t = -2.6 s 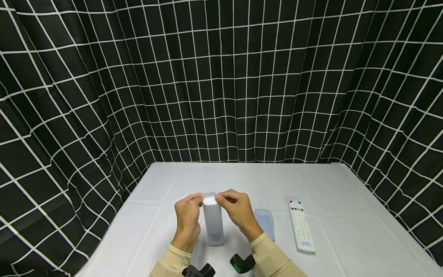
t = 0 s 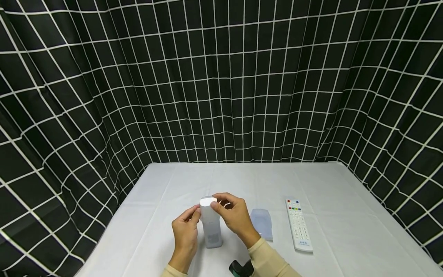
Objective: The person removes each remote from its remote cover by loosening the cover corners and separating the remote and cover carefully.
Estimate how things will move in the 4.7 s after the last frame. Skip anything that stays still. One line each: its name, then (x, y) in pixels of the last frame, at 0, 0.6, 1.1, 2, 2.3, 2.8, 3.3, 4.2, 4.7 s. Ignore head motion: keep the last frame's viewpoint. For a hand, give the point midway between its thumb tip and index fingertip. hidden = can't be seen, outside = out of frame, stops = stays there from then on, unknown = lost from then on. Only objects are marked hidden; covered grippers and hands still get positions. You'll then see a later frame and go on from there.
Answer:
translucent silicone remote cover: (212, 226) (212, 231) (212, 234) (213, 235) (213, 235) (215, 235) stops
left hand: (204, 207) (208, 213) (209, 219) (209, 229) (209, 225) (212, 222) (220, 221) (224, 219) (223, 218)

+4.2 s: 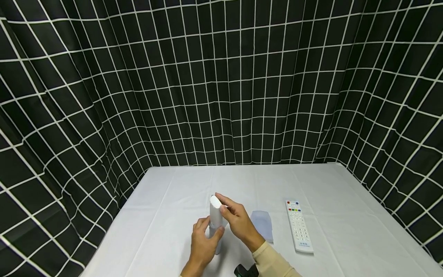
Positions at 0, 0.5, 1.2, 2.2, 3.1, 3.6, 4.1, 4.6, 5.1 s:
left hand: (224, 221) (223, 219) (219, 225) (218, 238) (218, 227) (217, 231) (214, 239) (211, 246) (214, 242)

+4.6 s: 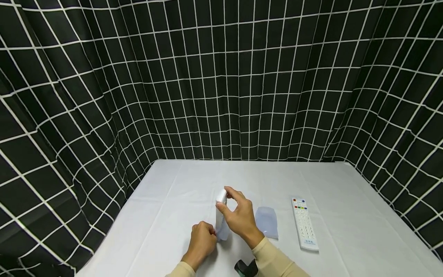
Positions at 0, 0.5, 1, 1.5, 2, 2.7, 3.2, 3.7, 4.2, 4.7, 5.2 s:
left hand: (217, 240) (220, 236) (221, 228) (222, 214) (223, 212) (224, 218) (223, 222) (220, 228) (218, 235) (219, 235) (222, 228)

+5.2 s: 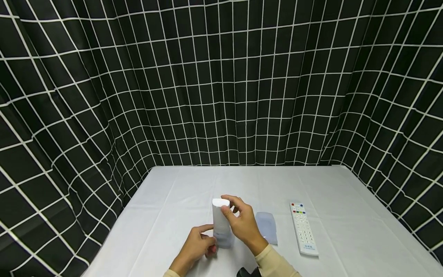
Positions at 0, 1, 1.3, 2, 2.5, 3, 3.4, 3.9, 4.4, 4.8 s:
white remote control: (221, 222) (220, 212) (218, 212) (219, 216) (219, 218) (223, 223) (226, 226) (228, 231) stops
translucent silicone remote cover: (223, 240) (216, 218) (213, 207) (210, 199) (210, 198) (215, 197) (218, 198) (221, 199) stops
left hand: (221, 234) (217, 215) (214, 213) (211, 208) (211, 207) (215, 207) (218, 207) (221, 208) (217, 204) (217, 200)
right hand: (225, 203) (229, 203) (230, 205) (232, 214) (231, 215) (231, 213) (233, 213) (232, 213) stops

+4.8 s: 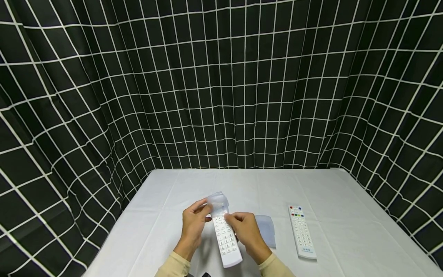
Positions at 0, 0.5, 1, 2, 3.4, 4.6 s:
white remote control: (224, 235) (223, 236) (224, 237) (193, 222) (224, 232) (228, 238)
translucent silicone remote cover: (217, 204) (217, 205) (218, 205) (189, 194) (217, 200) (216, 208)
left hand: (215, 203) (214, 203) (215, 202) (197, 196) (213, 198) (210, 202)

